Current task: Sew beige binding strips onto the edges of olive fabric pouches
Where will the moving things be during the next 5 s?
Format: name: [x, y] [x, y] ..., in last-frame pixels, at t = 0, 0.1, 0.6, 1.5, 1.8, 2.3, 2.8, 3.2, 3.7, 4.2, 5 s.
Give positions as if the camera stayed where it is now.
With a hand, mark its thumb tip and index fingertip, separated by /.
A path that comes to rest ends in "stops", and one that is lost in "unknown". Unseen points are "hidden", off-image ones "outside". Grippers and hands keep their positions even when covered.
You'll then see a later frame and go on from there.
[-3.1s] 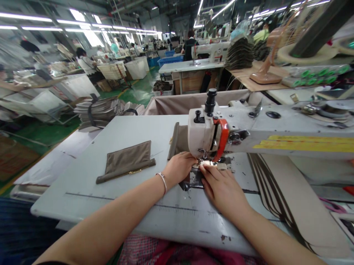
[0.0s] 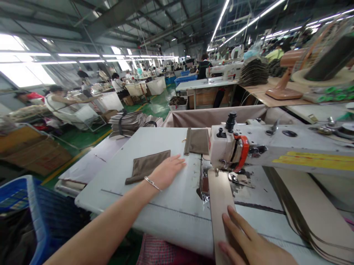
olive fabric zipper pouch: [148, 166] [149, 166] [173, 182] [203, 219] [206, 221] [204, 221] [203, 221] [205, 221] [202, 216] [203, 215] [204, 212]
beige binding strip: [222, 213] [224, 215] [227, 221] [234, 223] [234, 224] [232, 221] stops
left hand: [181, 172]/[190, 169] [173, 172]/[178, 166] [174, 175]/[178, 173] [211, 181]/[216, 175] [210, 181]/[214, 176] [210, 182]/[214, 176] [210, 181]/[215, 176] [209, 181]/[216, 176] [213, 177]/[214, 177] [214, 174]/[214, 175] [216, 184]/[219, 181]
right hand: [230, 236]/[222, 216] [230, 222]/[222, 211] [228, 194]/[218, 182] [226, 193]/[218, 181] [226, 193]/[218, 181] [229, 236]/[221, 204] [232, 259]/[217, 233] [235, 232]/[222, 210] [227, 195]/[219, 179] stops

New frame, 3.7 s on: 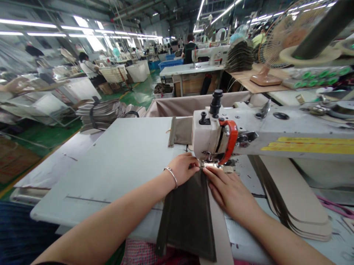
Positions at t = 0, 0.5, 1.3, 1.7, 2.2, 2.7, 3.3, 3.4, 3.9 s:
olive fabric zipper pouch: [187, 212] [188, 209] [189, 206] [189, 209] [188, 193] [187, 177] [186, 162] [186, 160] [184, 149]
beige binding strip: [217, 213] [217, 213] [218, 212] [218, 212] [214, 200] [211, 180] [210, 169] [210, 168] [209, 165]
left hand: [198, 169]/[200, 169] [200, 166]/[200, 167] [201, 176]/[204, 172] [200, 176]/[203, 173] [202, 243]/[210, 230] [201, 213]/[208, 210] [200, 194]/[207, 190] [200, 191]/[206, 187] [201, 176]/[204, 174]
right hand: [213, 187]/[205, 171] [212, 186]/[205, 170] [213, 186]/[205, 173] [214, 188]/[206, 176] [217, 202]/[207, 187] [218, 201]/[207, 186] [218, 201]/[207, 186] [218, 201]/[207, 185] [211, 192]/[205, 175]

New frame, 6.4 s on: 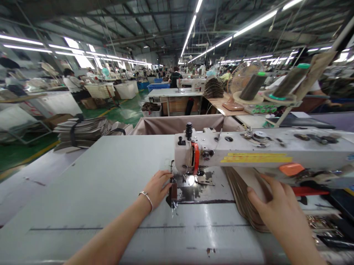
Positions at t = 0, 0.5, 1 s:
beige binding strip: [256, 185] [202, 221] [193, 221]
left hand: [171, 184]/[175, 177] [186, 204]/[189, 195] [186, 204]/[189, 196]

